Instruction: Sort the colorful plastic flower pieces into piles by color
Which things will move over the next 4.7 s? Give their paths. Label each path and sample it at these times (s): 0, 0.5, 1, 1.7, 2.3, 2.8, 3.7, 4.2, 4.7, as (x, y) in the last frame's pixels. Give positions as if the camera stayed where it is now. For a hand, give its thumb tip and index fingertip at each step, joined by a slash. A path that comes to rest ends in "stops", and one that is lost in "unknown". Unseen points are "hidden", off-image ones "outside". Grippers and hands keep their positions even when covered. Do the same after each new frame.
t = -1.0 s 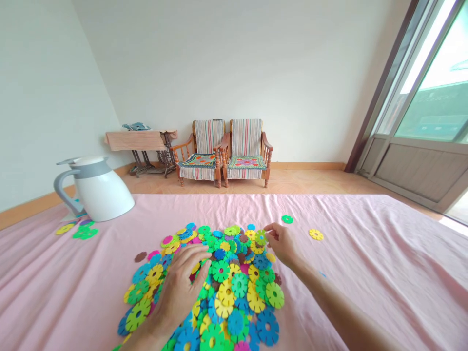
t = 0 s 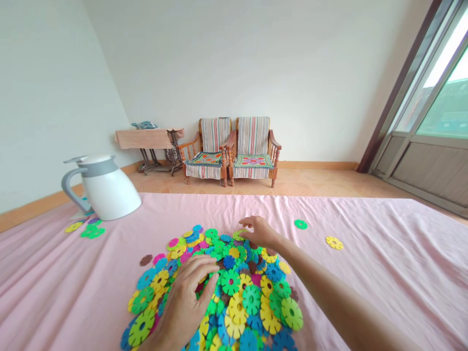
lime green flower piece: (239, 234) (244, 229) (256, 214) (254, 220) (253, 222) (253, 222) (253, 222) (253, 222) hidden
lime green flower piece: (261, 240) (261, 240) (261, 240) (261, 240) (261, 240) (261, 240) (263, 253) (262, 228) (254, 221)
right hand: (242, 233)/(240, 226) (246, 233)/(247, 232) (256, 210)/(258, 206) (259, 215)/(261, 213) (269, 235)/(270, 239) (267, 257)/(269, 247) (270, 249)/(269, 248) (268, 228)/(267, 229) (257, 217)/(258, 215)

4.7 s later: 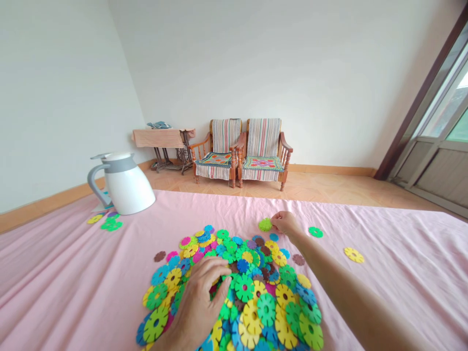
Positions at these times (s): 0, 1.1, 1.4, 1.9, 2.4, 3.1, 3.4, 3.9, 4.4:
lime green flower piece: (311, 332) (311, 332) (311, 332) (311, 332) (316, 331) (316, 328) (314, 320) (264, 216) (265, 221)
left hand: (229, 277)/(233, 276) (228, 277)/(233, 277) (227, 274)/(232, 273) (224, 272)/(229, 270) (228, 274)/(232, 271) (323, 344)/(314, 316) (314, 327)/(314, 307) (266, 222)/(263, 216) (266, 227)/(265, 220)
right hand: (268, 220)/(270, 218) (268, 230)/(267, 218) (301, 263)/(295, 261) (327, 348)/(303, 312) (327, 344)/(306, 312) (351, 269)/(344, 266) (349, 269)/(343, 268) stops

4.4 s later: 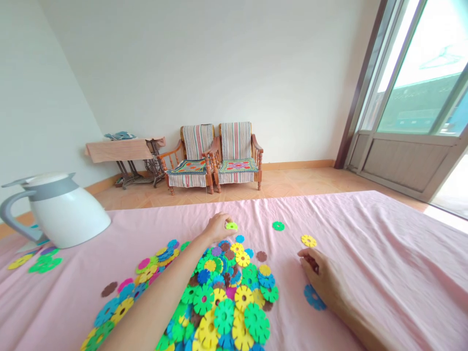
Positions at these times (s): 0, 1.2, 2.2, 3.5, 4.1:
lime green flower piece: hidden hidden (172, 256) (216, 231) (232, 226)
left hand: (234, 232)/(232, 225) (189, 252)/(196, 247) (177, 261)/(181, 260) (214, 240)/(218, 228) (232, 234)/(233, 224)

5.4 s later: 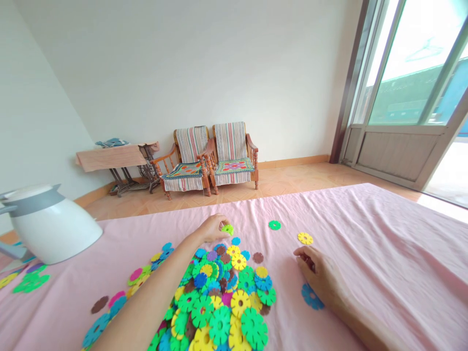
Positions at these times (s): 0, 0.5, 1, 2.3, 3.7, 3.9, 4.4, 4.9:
lime green flower piece: hidden hidden hidden hidden (186, 271) (201, 250) (224, 230) (227, 230)
left hand: (228, 236)/(230, 227) (227, 229)/(229, 219) (173, 279)/(181, 269) (159, 291)/(177, 278) (178, 282)/(198, 262) (201, 260)/(207, 249) (220, 236)/(227, 226) (224, 236)/(230, 229)

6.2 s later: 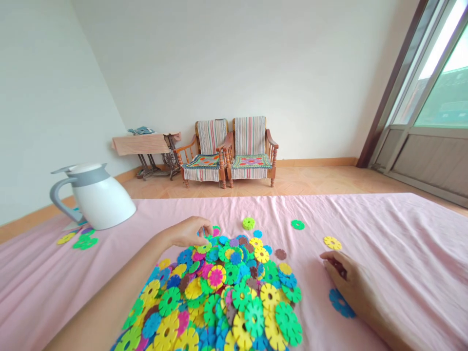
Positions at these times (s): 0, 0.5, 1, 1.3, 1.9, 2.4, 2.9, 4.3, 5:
lime green flower piece: (204, 247) (207, 245) (208, 242) (231, 225) (248, 223) stops
left hand: (206, 242)/(212, 239) (205, 253)/(209, 244) (205, 250)/(209, 241) (229, 233)/(231, 223) (243, 227)/(248, 219) (244, 227)/(249, 220) (243, 226)/(251, 220) outside/(267, 308) (220, 297)/(231, 286)

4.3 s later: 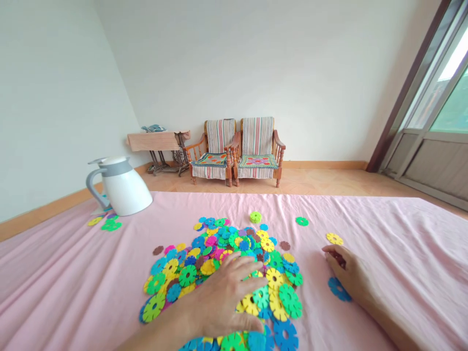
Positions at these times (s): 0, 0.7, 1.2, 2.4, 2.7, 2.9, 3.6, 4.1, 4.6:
heap of colorful flower pieces: (222, 281) (224, 286) (218, 282) (212, 273) (210, 271) (210, 271) (211, 272) (213, 292) (208, 294)
left hand: (264, 337)/(272, 283) (231, 274)/(240, 266) (293, 328)/(293, 294) (312, 283)/(301, 261) (290, 257)/(289, 253) (262, 256)/(265, 256) (277, 254)/(269, 245) (235, 253)/(240, 248) (233, 273)/(237, 261)
right hand: (327, 254)/(324, 254) (328, 254)/(324, 252) (327, 254)/(323, 252) (327, 254)/(322, 253) (327, 253)/(322, 254) (327, 254)/(322, 253) (326, 255)/(321, 253) (331, 251)/(325, 250) (271, 295)/(263, 280)

